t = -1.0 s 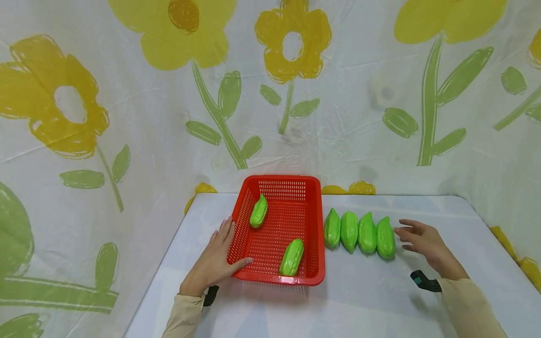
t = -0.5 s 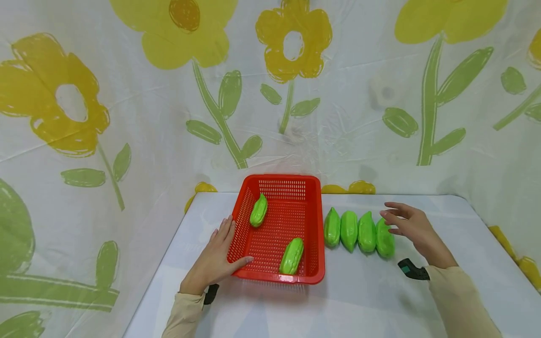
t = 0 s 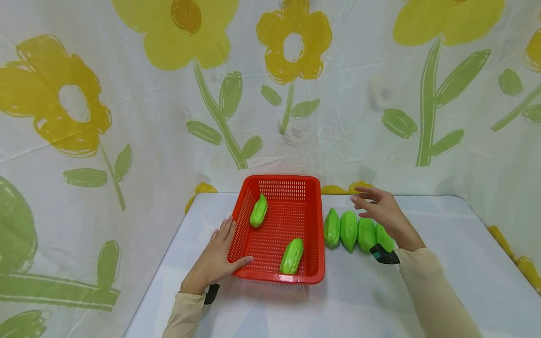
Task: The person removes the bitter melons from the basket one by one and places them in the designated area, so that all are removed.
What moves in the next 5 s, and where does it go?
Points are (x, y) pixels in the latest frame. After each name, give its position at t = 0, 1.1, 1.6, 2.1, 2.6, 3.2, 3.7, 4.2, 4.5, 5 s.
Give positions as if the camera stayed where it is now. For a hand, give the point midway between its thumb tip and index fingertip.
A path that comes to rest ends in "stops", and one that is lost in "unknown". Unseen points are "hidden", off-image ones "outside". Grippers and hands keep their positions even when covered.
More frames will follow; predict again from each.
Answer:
right hand: (352, 193) (292, 186) (276, 192) (266, 197) (265, 201) (263, 204) (264, 207) (263, 206) (262, 207) (256, 213)

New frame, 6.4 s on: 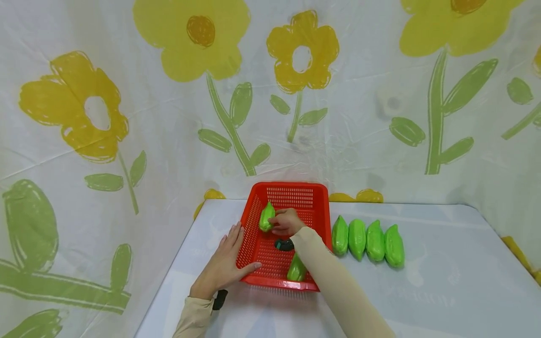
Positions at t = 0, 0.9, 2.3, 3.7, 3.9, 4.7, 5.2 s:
green bitter melon: (267, 218) (270, 213) (284, 206) (322, 210) (331, 210) (365, 212) (388, 215)
right hand: (268, 218) (273, 214) (289, 207) (330, 212) (341, 213) (377, 217) (399, 221)

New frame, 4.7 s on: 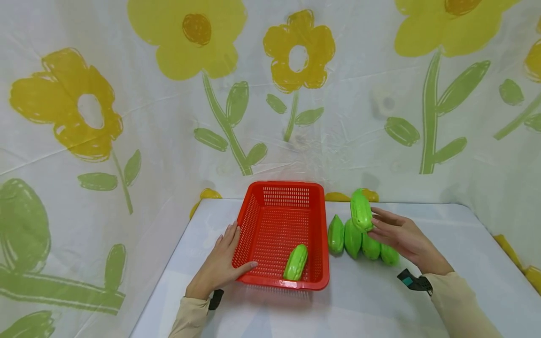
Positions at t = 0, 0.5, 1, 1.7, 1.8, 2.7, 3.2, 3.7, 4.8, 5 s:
green bitter melon: (361, 211) (382, 214) (399, 222) (410, 234) (411, 236) (410, 243) (411, 246) (409, 248) stops
right hand: (372, 216) (394, 221) (409, 228) (422, 243) (421, 243) (420, 248) (421, 252) (422, 253) (427, 247) (426, 238)

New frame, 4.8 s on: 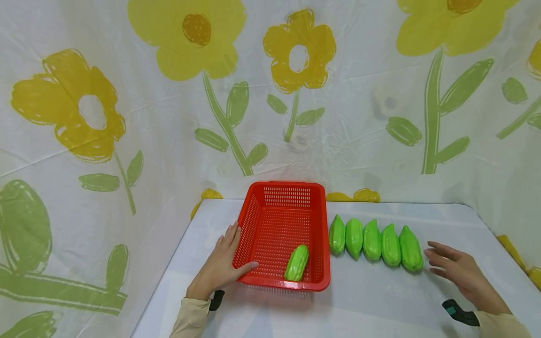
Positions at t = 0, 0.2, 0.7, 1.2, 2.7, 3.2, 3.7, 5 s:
green bitter melon: (297, 263) (297, 263) (297, 263) (297, 263) (297, 263) (297, 263) (291, 264) (286, 255)
right hand: (429, 247) (428, 239) (406, 226) (369, 221) (290, 245) (291, 252) (290, 257) (285, 253)

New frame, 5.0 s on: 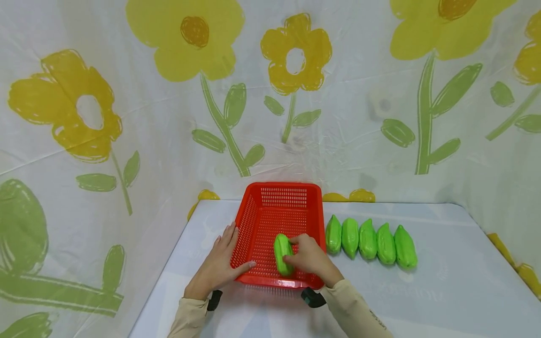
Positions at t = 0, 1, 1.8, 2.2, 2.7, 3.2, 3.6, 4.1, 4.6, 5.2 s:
green bitter melon: (283, 254) (294, 241) (316, 234) (329, 230) (345, 226) (365, 224) (379, 223) (397, 224) (409, 226) (421, 234)
right hand: (282, 252) (298, 238) (322, 231) (336, 227) (353, 224) (375, 222) (389, 224) (404, 225) (418, 229) (428, 236)

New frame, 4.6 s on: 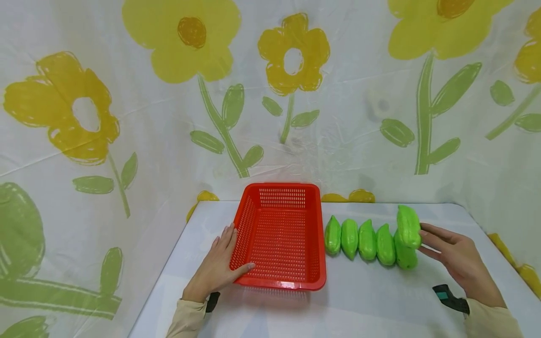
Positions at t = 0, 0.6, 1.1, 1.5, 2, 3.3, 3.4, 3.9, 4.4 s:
green bitter melon: (408, 227) (420, 234) (423, 240) (426, 244) (427, 248) (425, 252) stops
right hand: (418, 230) (428, 236) (432, 239) (440, 244) (441, 248) (438, 251) stops

